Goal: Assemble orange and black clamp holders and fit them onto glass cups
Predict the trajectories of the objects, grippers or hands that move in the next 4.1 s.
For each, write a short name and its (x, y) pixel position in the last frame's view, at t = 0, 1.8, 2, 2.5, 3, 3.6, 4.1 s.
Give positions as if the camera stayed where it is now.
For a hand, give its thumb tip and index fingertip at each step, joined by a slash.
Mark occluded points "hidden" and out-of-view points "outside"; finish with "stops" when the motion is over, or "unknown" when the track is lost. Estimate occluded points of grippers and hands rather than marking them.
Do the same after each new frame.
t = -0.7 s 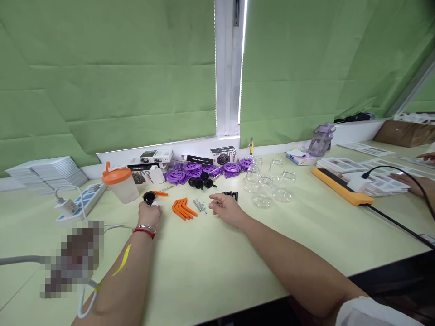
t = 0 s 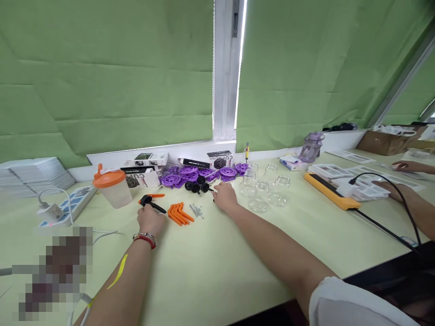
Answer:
black round clamp base with metal rod: (205, 187) (152, 204) (152, 205) (154, 205) (178, 212) stops
orange angled lever: (184, 211) (184, 211) (182, 212) (183, 205) (212, 188) (213, 194) (214, 194)
left hand: (163, 214)/(154, 207) (161, 197)/(156, 203) (164, 198)/(157, 203) (165, 199)/(158, 201) (190, 210)/(186, 206) stops
right hand: (214, 192)/(214, 191) (190, 220)/(191, 223) (190, 223)/(191, 224) (195, 210)/(195, 215) (218, 202)/(221, 207) (218, 205)/(222, 213) (219, 207)/(221, 214)

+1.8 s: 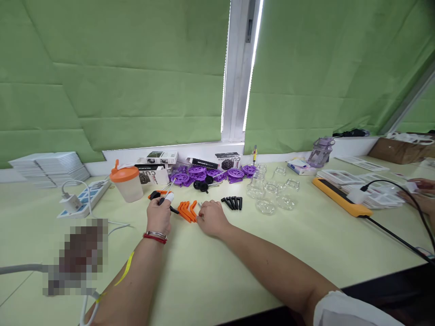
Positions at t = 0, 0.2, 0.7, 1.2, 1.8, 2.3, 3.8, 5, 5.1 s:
black round clamp base with metal rod: (163, 200) (163, 200) (164, 201) (187, 209) (186, 210) (187, 209) (173, 202) (177, 204) (177, 203)
orange angled lever: (194, 208) (194, 209) (196, 202) (222, 188) (221, 193) (223, 194) (188, 196) (192, 198) (193, 198)
left hand: (173, 194)/(168, 199) (176, 194)/(168, 199) (177, 195)/(170, 197) (201, 207)/(197, 203) (202, 207)/(197, 203) (202, 207)/(197, 203) (184, 194)/(182, 192) (191, 197)/(187, 193) (191, 197)/(187, 193)
right hand: (199, 217)/(200, 220) (199, 220)/(200, 221) (204, 207)/(205, 212) (229, 200)/(231, 206) (229, 204)/(231, 211) (229, 206)/(231, 212) (215, 220)/(215, 218) (214, 215)/(213, 217) (214, 214)/(214, 216)

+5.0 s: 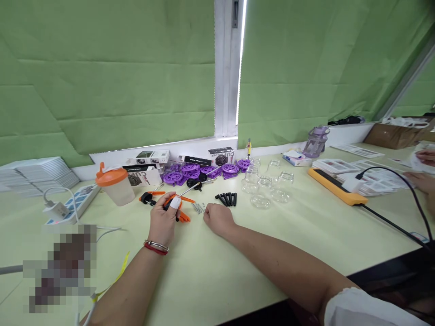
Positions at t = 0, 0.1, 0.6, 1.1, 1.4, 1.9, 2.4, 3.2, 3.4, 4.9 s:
black round clamp base with metal rod: (169, 205) (169, 204) (172, 206) (199, 219) (206, 223) (207, 225) (207, 228) (200, 225) (199, 222) (177, 204)
orange angled lever: (182, 198) (183, 198) (185, 200) (208, 215) (215, 219) (216, 221) (217, 225) (217, 234) (195, 215) (183, 194)
small metal spring: (203, 207) (203, 207) (212, 197) (219, 201) (208, 208) (207, 212) (207, 215) hidden hidden hidden
black plastic clamp sleeve: (219, 197) (219, 197) (219, 197) (219, 197) (219, 197) (219, 197) (219, 197) (219, 197) hidden (209, 209)
left hand: (180, 197)/(177, 194) (180, 197)/(177, 194) (185, 200)/(182, 196) (213, 217)/(209, 209) (220, 225)/(218, 214) (222, 229)/(219, 221) (223, 232)/(218, 224) (217, 228)/(215, 215) (209, 217)/(208, 207) (183, 198)/(180, 198)
right hand: (207, 214)/(207, 216) (208, 213)/(207, 215) (221, 201)/(219, 199) (221, 191)/(221, 189) (211, 197)/(212, 197) (210, 202)/(210, 201) (209, 207)/(208, 206) (202, 224)/(199, 233) (198, 232)/(196, 217) (213, 212)/(210, 210)

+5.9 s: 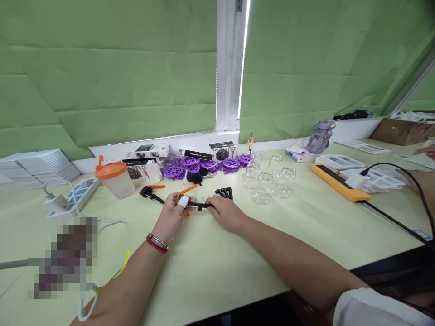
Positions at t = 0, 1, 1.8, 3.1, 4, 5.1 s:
black round clamp base with metal rod: (183, 202) (182, 202) (183, 202) (184, 197) (190, 194) (194, 199)
orange angled lever: (188, 189) (188, 190) (188, 190) (189, 189) (186, 200) (173, 202)
black plastic clamp sleeve: (203, 206) (203, 206) (203, 207) (201, 207) (203, 211) (206, 216)
left hand: (189, 195)/(185, 194) (193, 207)/(185, 195) (194, 209)/(187, 198) (193, 203)/(183, 187) (206, 219)/(188, 180) (214, 222)/(195, 187)
right hand: (210, 208)/(205, 207) (209, 208)/(204, 207) (210, 209)/(204, 209) (206, 210)/(203, 211) (202, 211)/(204, 217) (202, 209)/(204, 217)

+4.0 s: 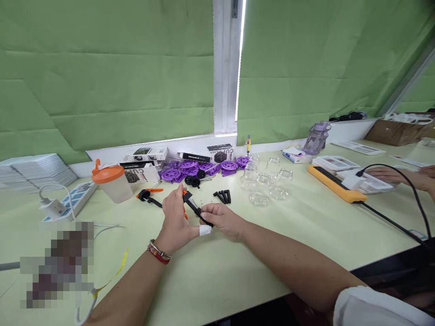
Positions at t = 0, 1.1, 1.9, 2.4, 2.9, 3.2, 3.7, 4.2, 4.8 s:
black round clamp base with metal rod: (188, 197) (192, 202) (191, 203) (188, 214) (193, 233) stops
orange angled lever: (184, 204) (171, 205) (172, 204) (175, 235) (177, 244) stops
black plastic clamp sleeve: (201, 215) (203, 220) (202, 219) (197, 222) (191, 225) stops
left hand: (204, 222)/(186, 184) (212, 226)/(193, 190) (208, 224)/(191, 190) (194, 218)/(191, 200) (194, 216)/(200, 216) (193, 216)/(202, 217) (194, 217)/(202, 218) (195, 216)/(203, 220) (196, 216)/(201, 222)
right hand: (200, 214)/(202, 220) (199, 212)/(201, 220) (201, 209)/(198, 218) (207, 209)/(202, 203) (206, 210)/(203, 212) (207, 210)/(206, 213) (209, 213)/(207, 215) (201, 211)/(205, 214) (199, 218)/(198, 218)

